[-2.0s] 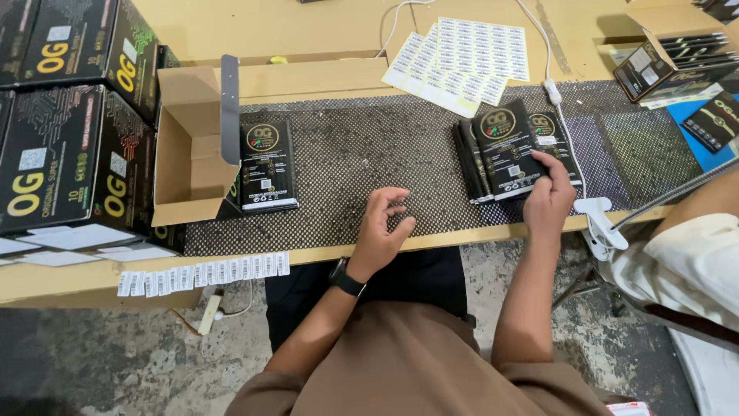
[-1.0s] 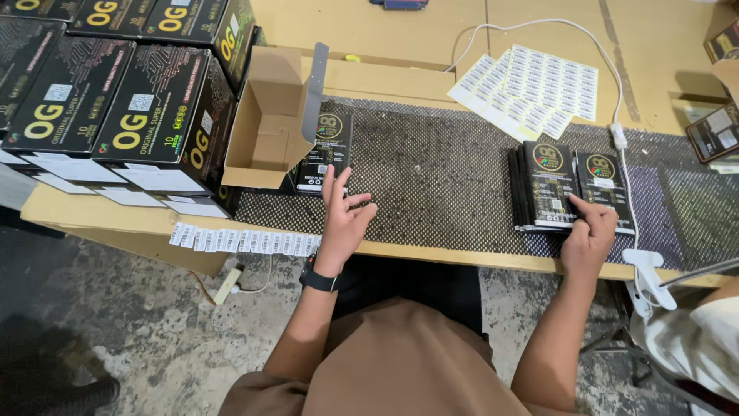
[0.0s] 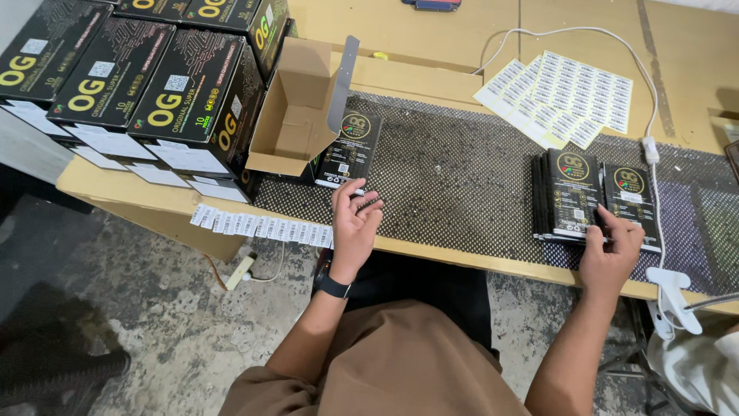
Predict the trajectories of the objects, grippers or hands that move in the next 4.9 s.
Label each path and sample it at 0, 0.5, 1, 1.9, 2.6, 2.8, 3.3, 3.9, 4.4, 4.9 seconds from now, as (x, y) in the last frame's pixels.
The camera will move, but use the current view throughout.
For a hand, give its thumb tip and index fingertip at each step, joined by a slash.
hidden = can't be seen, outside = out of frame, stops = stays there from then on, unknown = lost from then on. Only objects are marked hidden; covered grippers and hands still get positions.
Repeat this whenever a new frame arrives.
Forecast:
black OG screen packet: (349, 150) (349, 150) (362, 158) (452, 184) (449, 203) (454, 213) (440, 184) (439, 179) (425, 179) (425, 179)
phone display panel with orange flex cable: hidden hidden hidden hidden hidden hidden (566, 218) (532, 217) (493, 234) (434, 157)
left hand: (376, 208)/(366, 184) (379, 206)/(368, 180) (381, 210)/(374, 182) (423, 205)/(418, 188) (432, 221)/(424, 170) (430, 227)/(431, 176) (430, 215)/(403, 166) (421, 214)/(425, 204) (436, 223)/(470, 219) (430, 222)/(438, 167)
right hand: (596, 228)/(601, 208) (597, 230)/(603, 209) (610, 228)/(614, 208) (502, 206)/(519, 200) (501, 211)/(497, 208) (477, 225)/(468, 226) (598, 248)/(591, 231) (572, 244)/(561, 230) (531, 205)/(524, 202) (468, 216)/(443, 226)

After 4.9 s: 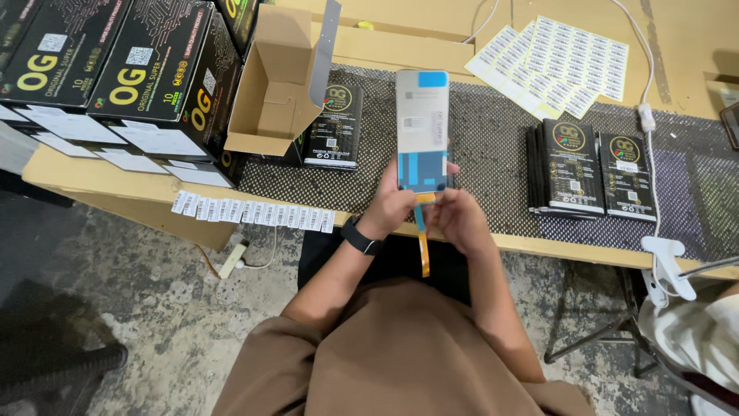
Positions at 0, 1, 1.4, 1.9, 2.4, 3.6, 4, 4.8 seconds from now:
phone display panel with orange flex cable: (423, 131) (442, 143) (439, 145) (437, 142) (437, 140) (442, 137) (445, 138) (446, 142)
left hand: (420, 198)/(427, 141) (433, 189)/(426, 144) (430, 185)/(430, 146) (426, 194)/(408, 159) (428, 191)/(411, 157) (433, 187)/(425, 155) (435, 183)/(431, 153) (426, 189)/(429, 163)
right hand: (460, 191)/(434, 203) (438, 203)/(434, 224) (437, 203)/(432, 226) (448, 204)/(436, 217) (428, 203)/(429, 207) (427, 198)/(430, 202) (427, 195)/(429, 197) (423, 197)/(426, 204)

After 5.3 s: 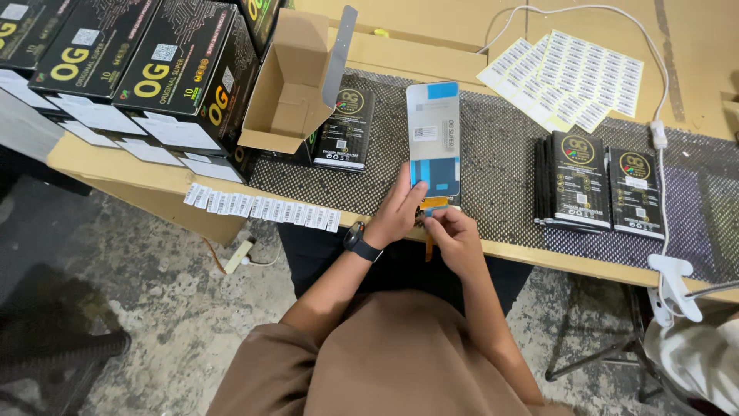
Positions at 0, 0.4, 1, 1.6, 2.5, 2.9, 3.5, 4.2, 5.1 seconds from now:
phone display panel with orange flex cable: (434, 140) (442, 140) (438, 143) (442, 142) (447, 143) (448, 143) (450, 146) (438, 150) (443, 151)
left hand: (428, 195)/(427, 169) (422, 179)/(425, 151) (415, 177)/(427, 161) (419, 181)/(431, 161) (423, 183)/(432, 160) (423, 183)/(436, 164) (424, 181)/(438, 165) (433, 185)/(430, 159) (439, 196)/(432, 162)
right hand: (428, 218)/(426, 221) (428, 253)/(427, 236) (429, 252)/(433, 226) (443, 214)/(451, 194) (434, 211)/(440, 199) (437, 211)/(441, 200) (443, 198)/(451, 162) (415, 204)/(466, 156) (426, 205)/(471, 166)

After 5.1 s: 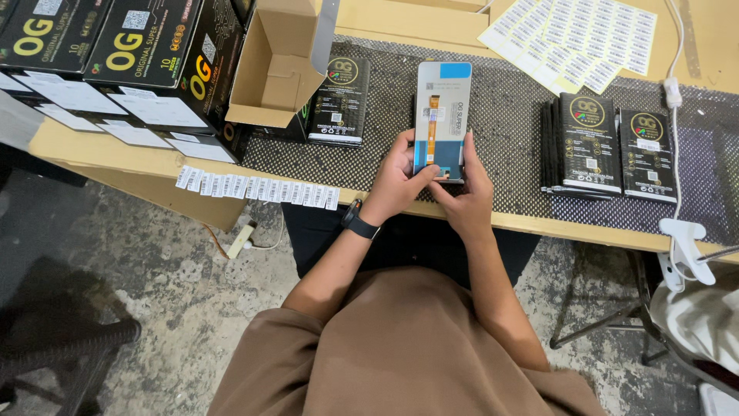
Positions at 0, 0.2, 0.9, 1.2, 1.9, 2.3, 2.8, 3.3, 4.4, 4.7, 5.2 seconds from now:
phone display panel with orange flex cable: (442, 120) (444, 117) (460, 132) (469, 156) (512, 207) (504, 185) (470, 160) (477, 162) (466, 190) (472, 202) (460, 200)
left hand: (439, 168)/(431, 132) (436, 163)/(429, 124) (442, 182)/(448, 133) (446, 210)/(457, 163) (473, 255)/(491, 192) (470, 239)/(481, 176) (464, 203)/(469, 152) (472, 223)/(486, 204) (477, 196)/(482, 191) (491, 183)/(498, 178) (475, 175)/(479, 165)
right hand: (426, 179)/(472, 135) (431, 178)/(471, 139) (459, 203)/(470, 177) (472, 210)/(475, 194) (585, 191)/(539, 142) (572, 151)/(564, 124) (475, 155)/(504, 121) (483, 150)/(475, 124) (457, 187)/(465, 122) (466, 198)/(466, 146) (460, 203)/(466, 141)

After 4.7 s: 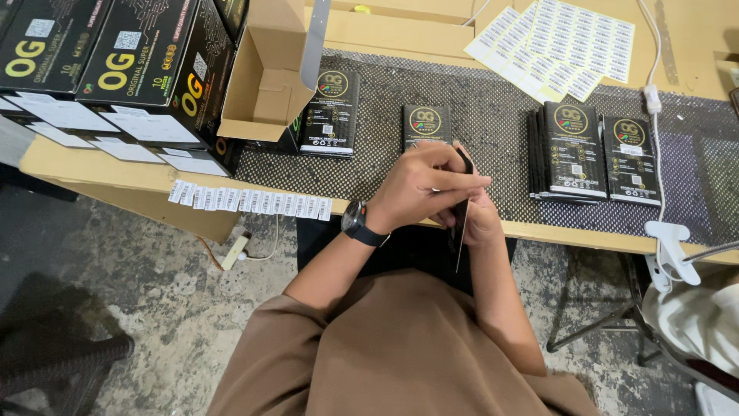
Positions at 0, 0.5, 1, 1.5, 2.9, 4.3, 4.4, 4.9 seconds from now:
phone display panel with orange flex cable: (463, 207) (451, 206) (467, 190) (474, 182) (462, 163) (456, 159) (462, 157) (483, 152)
clear printed protective film: hidden hidden hidden hidden (462, 163) (464, 224) (460, 228) (449, 229)
left hand: (480, 188)/(487, 183) (465, 181)/(468, 171) (451, 243)/(455, 235) (435, 222)/(445, 220) (439, 216)/(431, 196) (407, 211)/(407, 179) (403, 205)/(405, 171) (396, 175)/(390, 145)
right hand: (458, 203)/(456, 153) (452, 208)/(456, 147) (470, 181)/(475, 135) (484, 158)/(478, 147) (513, 141)/(510, 139) (536, 210)/(531, 213) (534, 218)/(531, 220) (529, 248)/(525, 244)

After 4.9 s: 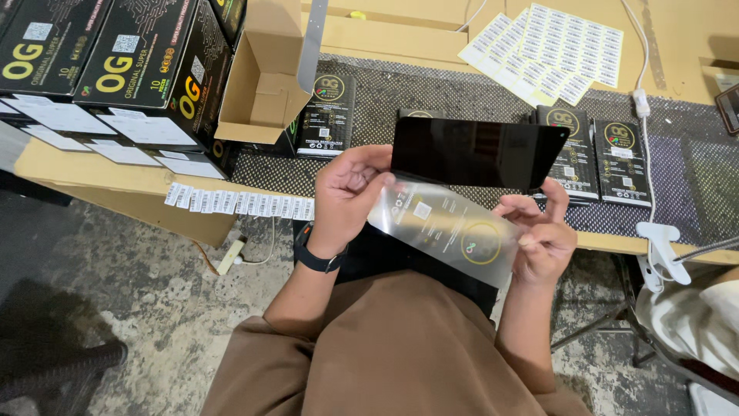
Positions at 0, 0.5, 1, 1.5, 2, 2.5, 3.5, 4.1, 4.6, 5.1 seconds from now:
phone display panel with orange flex cable: (477, 153) (481, 170) (483, 177) (480, 176) (485, 165) (491, 160) (475, 161) (471, 159) (466, 159) (464, 158)
clear printed protective film: (445, 229) (439, 244) (434, 253) (433, 254) (435, 247) (438, 245) (434, 246) stops
left hand: (392, 175)/(386, 146) (388, 187)/(384, 159) (388, 189)/(383, 162) (385, 191)/(380, 164) (381, 184)/(379, 159) (381, 181)/(379, 156) (382, 187)/(375, 159) (375, 181)/(367, 152) stops
right hand: (524, 247)/(519, 243) (520, 269)/(520, 265) (515, 282)/(515, 279) (515, 282)/(513, 274) (521, 272)/(519, 266) (527, 267)/(525, 263) (522, 265)/(517, 258) (521, 264)/(518, 258) stops

